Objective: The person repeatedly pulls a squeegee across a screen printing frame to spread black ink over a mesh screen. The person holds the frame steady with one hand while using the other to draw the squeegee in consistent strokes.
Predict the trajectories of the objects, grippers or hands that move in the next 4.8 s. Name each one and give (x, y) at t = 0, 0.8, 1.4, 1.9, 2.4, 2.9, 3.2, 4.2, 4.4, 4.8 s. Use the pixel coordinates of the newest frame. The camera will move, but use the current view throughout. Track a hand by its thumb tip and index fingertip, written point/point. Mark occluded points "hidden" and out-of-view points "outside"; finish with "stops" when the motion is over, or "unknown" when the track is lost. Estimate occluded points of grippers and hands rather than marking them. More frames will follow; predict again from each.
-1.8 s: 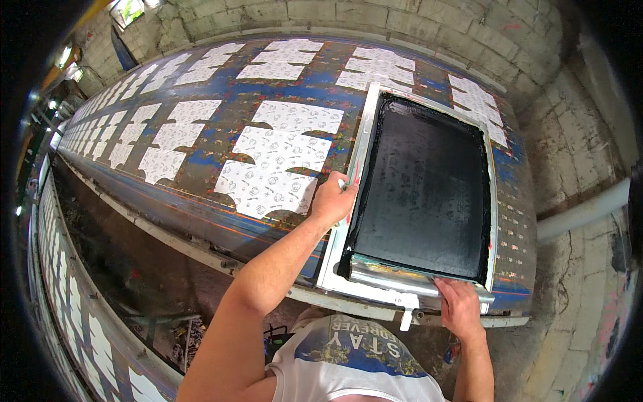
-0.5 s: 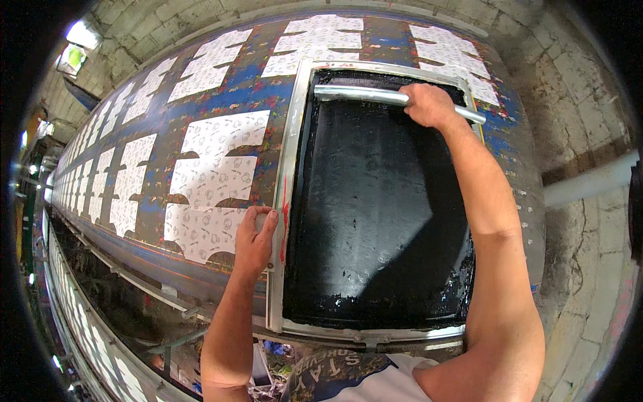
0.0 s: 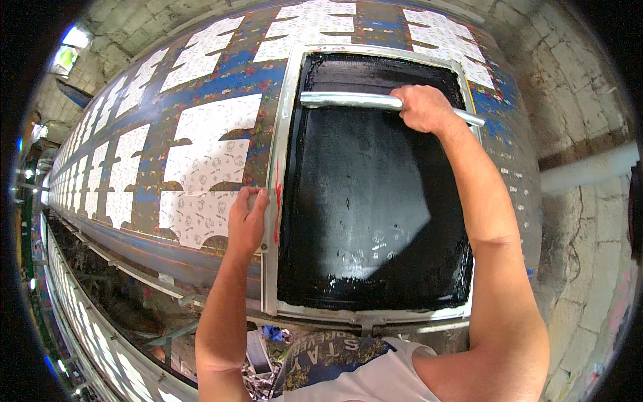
metal screen printing frame with black-inked mesh: (374, 176) (374, 176) (384, 183) (384, 184) (398, 187) (333, 220) (227, 288) outside outside outside
long metal-handled squeegee: (394, 103) (390, 290) (381, 309) (379, 303) (380, 301) (346, 325) (314, 345) (274, 367) (270, 366) (260, 384)
left hand: (264, 190)/(261, 194) (267, 177)/(269, 177) (267, 178)/(263, 180) (266, 185)/(262, 186) (254, 178)/(256, 188) (129, 258)/(147, 257) (116, 335)/(127, 326) outside outside outside
right hand: (410, 111)/(399, 106) (407, 299)/(394, 284) (424, 314)/(430, 289) (475, 274)/(473, 268) (487, 276)/(480, 271) (466, 252)/(454, 245) (406, 247)/(393, 239) (202, 299)/(198, 284) (184, 292)/(186, 288) (153, 310)/(158, 300)

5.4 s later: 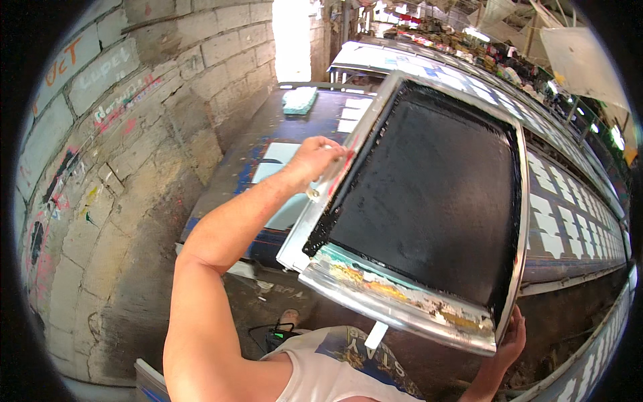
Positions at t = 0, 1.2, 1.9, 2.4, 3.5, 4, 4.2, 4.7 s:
metal screen printing frame with black-inked mesh: (427, 206) (361, 203) (368, 205) (366, 213) stops
long metal-handled squeegee: (397, 305) (359, 291) (371, 289) (366, 291) (371, 283) (376, 272) (378, 229) (372, 148)
left hand: (345, 152)/(339, 155) (274, 190)/(275, 196) (287, 198)/(285, 201) (283, 205)/(282, 207) (290, 206)/(286, 203) (291, 208)/(289, 204) (290, 208)/(287, 204) (285, 213)/(281, 209)
right hand: (525, 319)/(514, 303) (441, 272)/(437, 266) (442, 276)/(440, 271) (415, 292)/(420, 277) (377, 288)/(369, 277) (381, 279)/(378, 272) (381, 238)/(379, 231) (376, 152)/(370, 147)

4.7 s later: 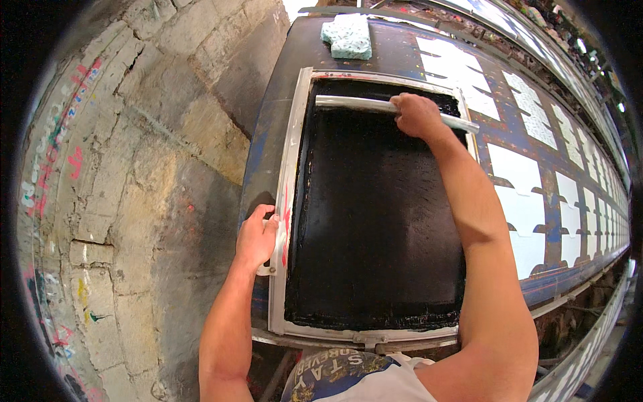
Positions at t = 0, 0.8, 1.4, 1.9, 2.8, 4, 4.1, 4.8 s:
metal screen printing frame with black-inked mesh: (382, 196) (382, 196) (382, 196) (387, 206) (390, 212) (509, 215) (512, 216) (519, 223)
long metal-handled squeegee: (398, 108) (400, 191) (387, 322) (388, 334) (377, 328) (506, 308) (508, 307) (517, 304)
left hand: (276, 216)/(271, 209) (275, 211)/(273, 204) (272, 198)/(271, 198) (269, 201)/(262, 203) (258, 203)/(264, 218) (453, 213)/(447, 226) (460, 215)/(454, 226) (473, 221)/(465, 229)
right hand: (405, 115)/(395, 106) (409, 195)/(399, 186) (397, 329)/(387, 313) (397, 350)/(392, 333) (466, 303)/(466, 292) (545, 279)/(543, 274) (546, 279)/(544, 274) (551, 288)/(555, 277)

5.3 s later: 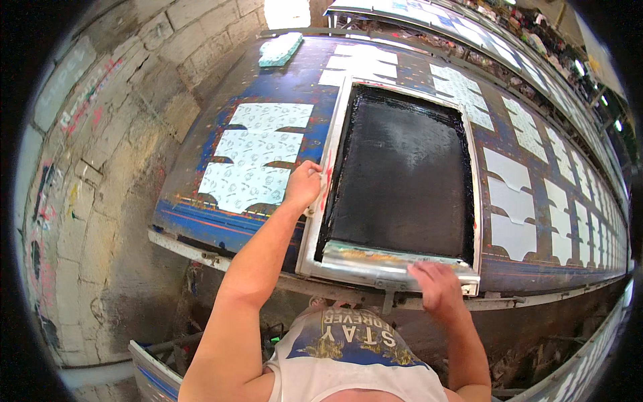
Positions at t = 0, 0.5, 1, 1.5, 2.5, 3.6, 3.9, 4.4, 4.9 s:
long metal-handled squeegee: (400, 268) (414, 235) (406, 243) (405, 238) (418, 99) (412, 235) (406, 270) (383, 272) (395, 278)
right hand: (423, 281)/(413, 267) (427, 246)/(419, 224) (419, 249)/(409, 230) (413, 244)/(404, 232) (426, 108)/(417, 100) (425, 240)/(412, 230) (417, 276)/(405, 260) (428, 300)/(430, 273) (467, 277)/(468, 267)

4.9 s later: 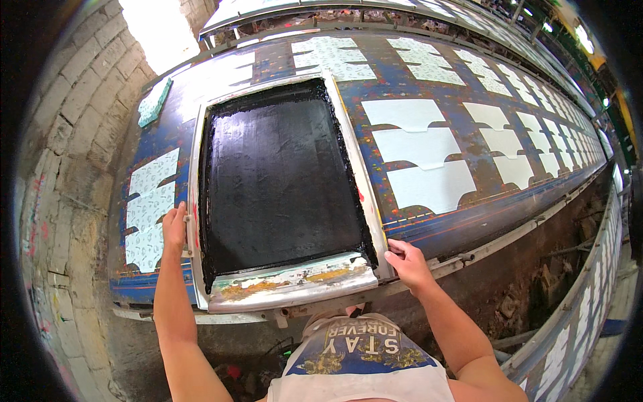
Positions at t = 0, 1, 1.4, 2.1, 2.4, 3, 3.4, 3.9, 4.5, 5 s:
metal screen printing frame with black-inked mesh: (281, 186) (340, 159) (402, 156) (417, 155) stops
long metal-handled squeegee: (293, 284) (363, 262) (438, 248) (453, 240) (451, 240) (459, 228) (458, 226) (424, 134) (395, 86) (417, 129)
left hand: (181, 202)/(186, 215) (211, 179)/(218, 190) (300, 169)/(302, 180) (337, 168)/(334, 177) (344, 170)/(335, 179) (345, 178)/(339, 171) (347, 177)/(341, 173) (342, 184)/(337, 181) (343, 191)/(340, 187) (340, 186)/(336, 183)
right hand: (384, 255)/(386, 241) (448, 222)/(446, 214) (489, 213)/(486, 209) (503, 217)/(499, 208) (501, 219)/(501, 205) (479, 232)/(467, 221) (469, 230)/(460, 222) (437, 139)/(429, 133) (406, 85)/(395, 81) (429, 130)/(421, 126)

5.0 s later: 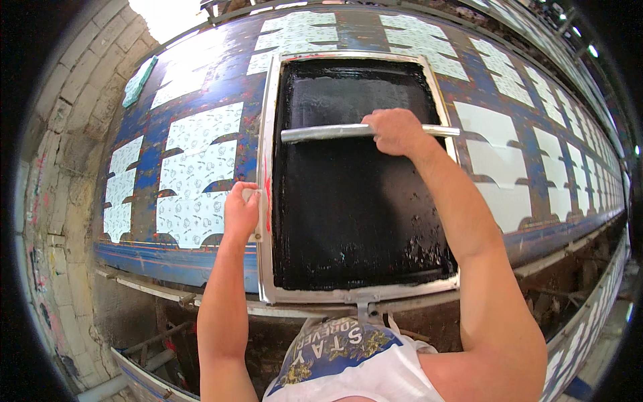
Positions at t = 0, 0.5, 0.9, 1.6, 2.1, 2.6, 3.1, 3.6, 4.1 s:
metal screen printing frame with black-inked mesh: (362, 171) (362, 171) (362, 171) (365, 174) (368, 175) (396, 171) (476, 165) (502, 170) (504, 172)
long metal-handled squeegee: (372, 130) (380, 251) (376, 274) (359, 274) (369, 286) (387, 285) (471, 264) (495, 259) (496, 257)
left hand: (255, 193)/(253, 188) (257, 182)/(254, 173) (253, 180)/(250, 172) (238, 180)/(237, 178) (248, 184)/(248, 185) (249, 174)/(253, 178) (380, 163)/(375, 164) (437, 172)/(430, 173) (433, 174)/(425, 171)
right hand: (382, 134)/(372, 128) (391, 258)/(378, 248) (387, 292)/(373, 275) (461, 263)/(466, 247) (461, 260)/(460, 251) (492, 250)/(485, 248) (530, 235)/(526, 234) (540, 235)/(537, 232) (543, 239)/(541, 233)

